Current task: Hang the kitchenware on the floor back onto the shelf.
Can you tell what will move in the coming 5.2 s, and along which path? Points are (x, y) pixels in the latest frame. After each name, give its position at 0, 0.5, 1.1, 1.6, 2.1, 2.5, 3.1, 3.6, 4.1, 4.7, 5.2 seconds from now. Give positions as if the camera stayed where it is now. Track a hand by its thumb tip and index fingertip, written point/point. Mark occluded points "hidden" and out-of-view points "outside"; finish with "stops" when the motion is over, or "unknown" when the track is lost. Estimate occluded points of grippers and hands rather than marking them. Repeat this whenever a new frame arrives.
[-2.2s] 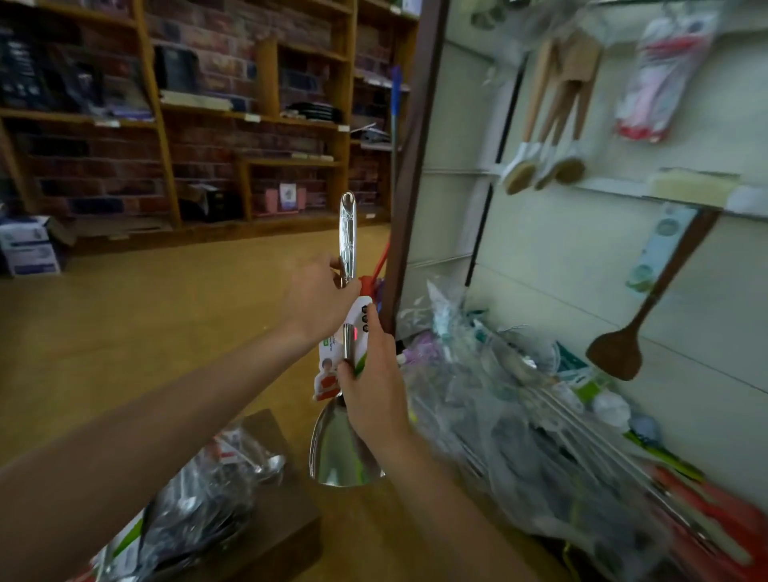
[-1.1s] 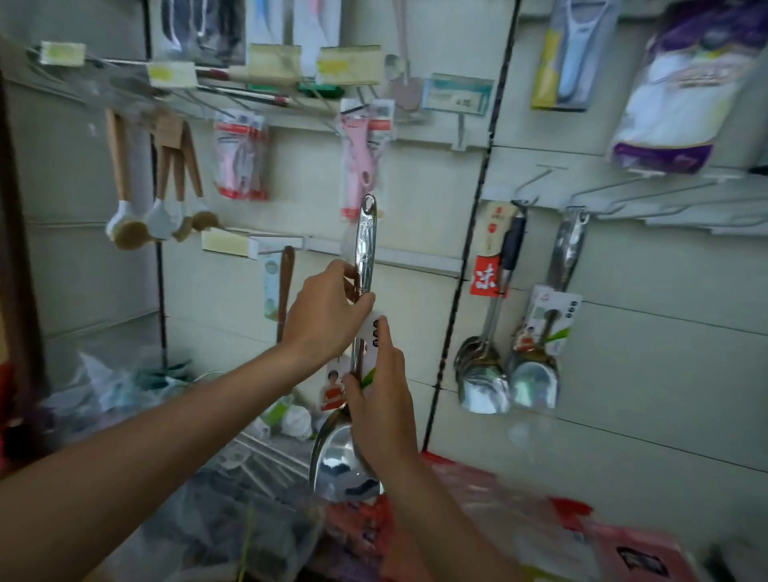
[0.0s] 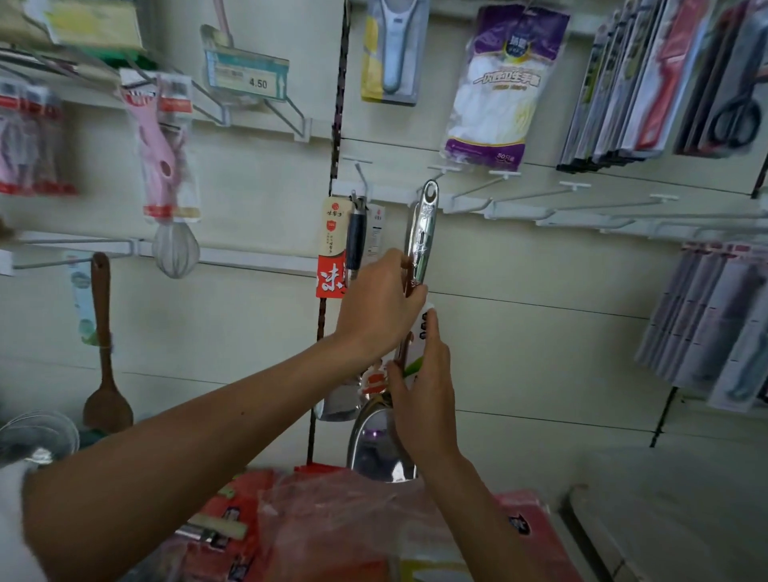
steel spatula with label card: (404, 342) (411, 346) (407, 323) (409, 319) (406, 313) stops
left hand: (424, 280)/(414, 266) (426, 289)/(415, 276) (420, 276)/(410, 266) (426, 283)/(403, 260) (347, 285)/(321, 249) (2, 348)/outside unknown
right hand: (393, 359)/(432, 315) (399, 361)/(436, 319) (398, 335)/(429, 298) (400, 333)/(436, 299) (342, 315)/(373, 279) (60, 359)/(118, 297) outside unknown

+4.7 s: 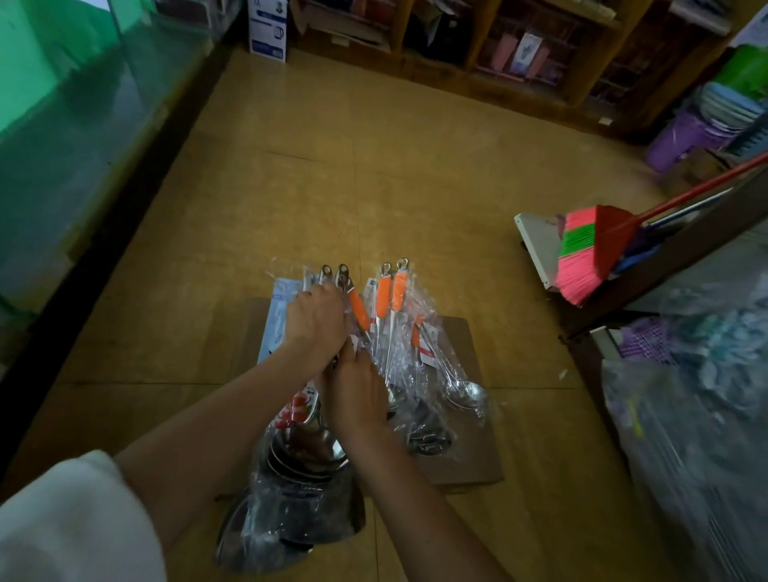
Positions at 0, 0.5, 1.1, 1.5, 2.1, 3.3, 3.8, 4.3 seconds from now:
steel ladle with label card: (324, 370) (322, 368) (334, 345) (400, 346) outside hidden hidden hidden
left hand: (348, 305)/(324, 291) (352, 290)/(318, 286) (346, 273)/(320, 296) (428, 267)/(400, 303) outside unknown
right hand: (318, 366)/(342, 340) (319, 372)/(344, 329) (330, 352)/(354, 293) (390, 357)/(426, 299) outside unknown

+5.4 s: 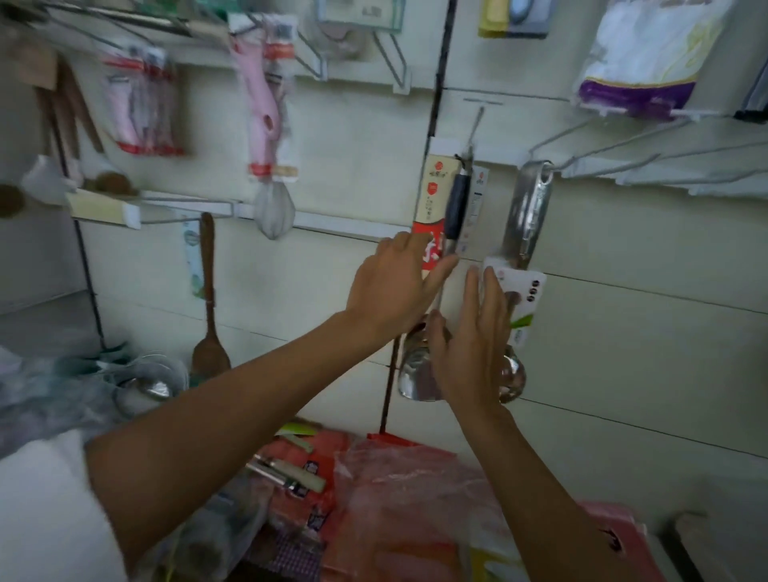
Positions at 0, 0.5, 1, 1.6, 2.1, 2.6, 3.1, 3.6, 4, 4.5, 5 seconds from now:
left hand: (454, 259)/(431, 242) outside unknown
right hand: (440, 308)/(476, 268) (84, 267)/(126, 197) outside unknown

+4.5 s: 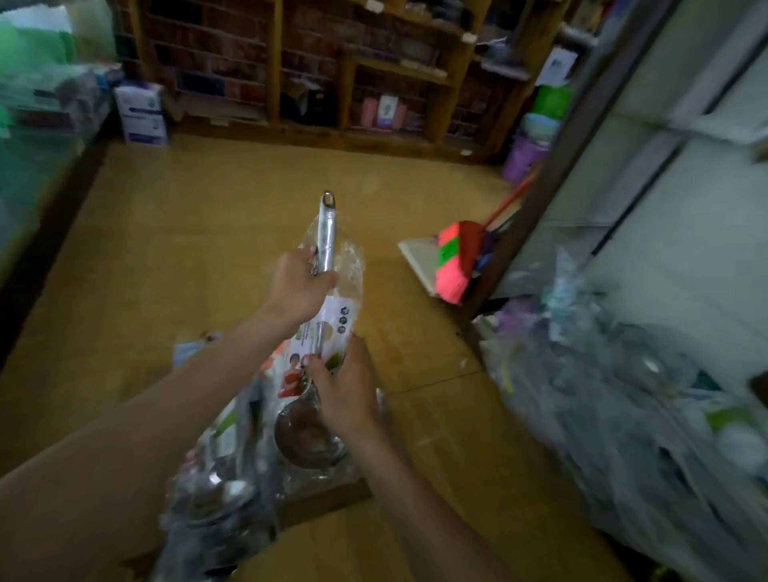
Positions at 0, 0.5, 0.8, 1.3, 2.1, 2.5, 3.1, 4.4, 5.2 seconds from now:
steel ladle in plastic wrap: (318, 334) outside outside hidden hidden hidden hidden hidden hidden
left hand: (333, 274)/(323, 270) outside unknown
right hand: (311, 356)/(335, 333) outside outside unknown

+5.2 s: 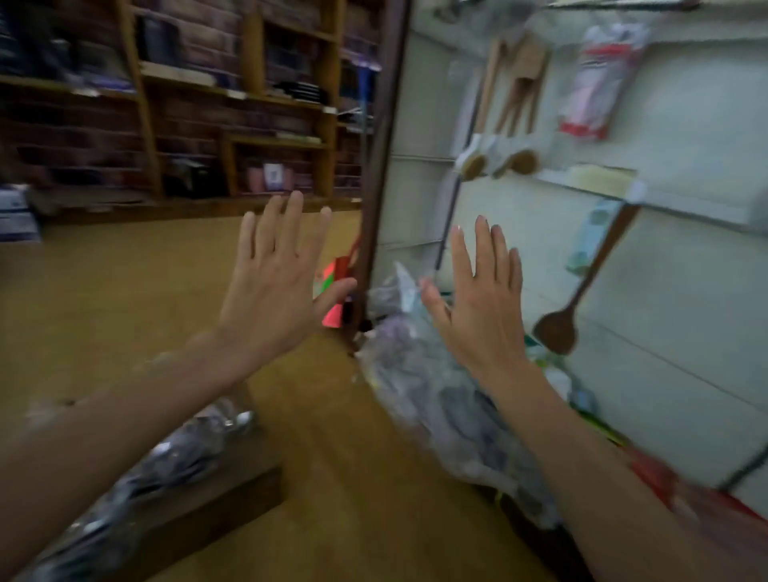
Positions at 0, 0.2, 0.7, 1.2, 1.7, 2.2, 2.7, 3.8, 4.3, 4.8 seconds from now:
steel ladle in plastic wrap: hidden (89, 497) (89, 497) (89, 497) (88, 498) (79, 494) (66, 447) (686, 342) outside outside
left hand: (352, 277)/(319, 214) (218, 303)/(183, 248) (44, 363)/outside (19, 444)/outside (57, 458)/(30, 470) (56, 454)/(24, 462) (50, 410)/(49, 403) (733, 283)/(728, 286) outside outside
right hand: (428, 274)/(459, 232) (270, 294)/(303, 249) (77, 354)/(111, 305) (35, 426)/(67, 379) (67, 469)/(87, 433) (50, 457)/(93, 419) (29, 450)/(80, 402) (667, 368)/(690, 351) outside outside

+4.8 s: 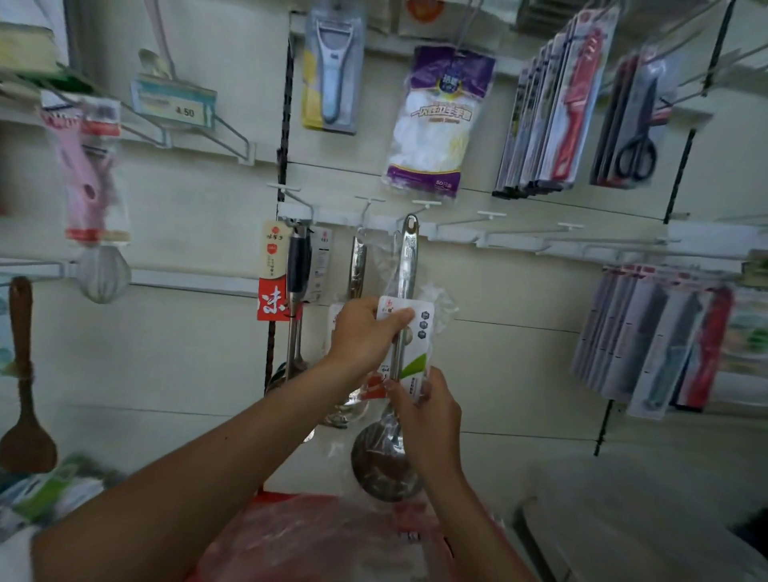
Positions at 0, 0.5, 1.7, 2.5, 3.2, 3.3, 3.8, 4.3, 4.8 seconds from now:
steel ladle in plastic wrap: (398, 354) (401, 349) (399, 319) (353, 336) hidden hidden hidden hidden hidden
left hand: (407, 311)/(409, 316) (406, 310)/(408, 316) (403, 304)/(382, 290) outside unknown
right hand: (390, 382)/(401, 381) (391, 372)/(401, 370) (393, 346)/(409, 338) (141, 422)/(191, 368) unknown

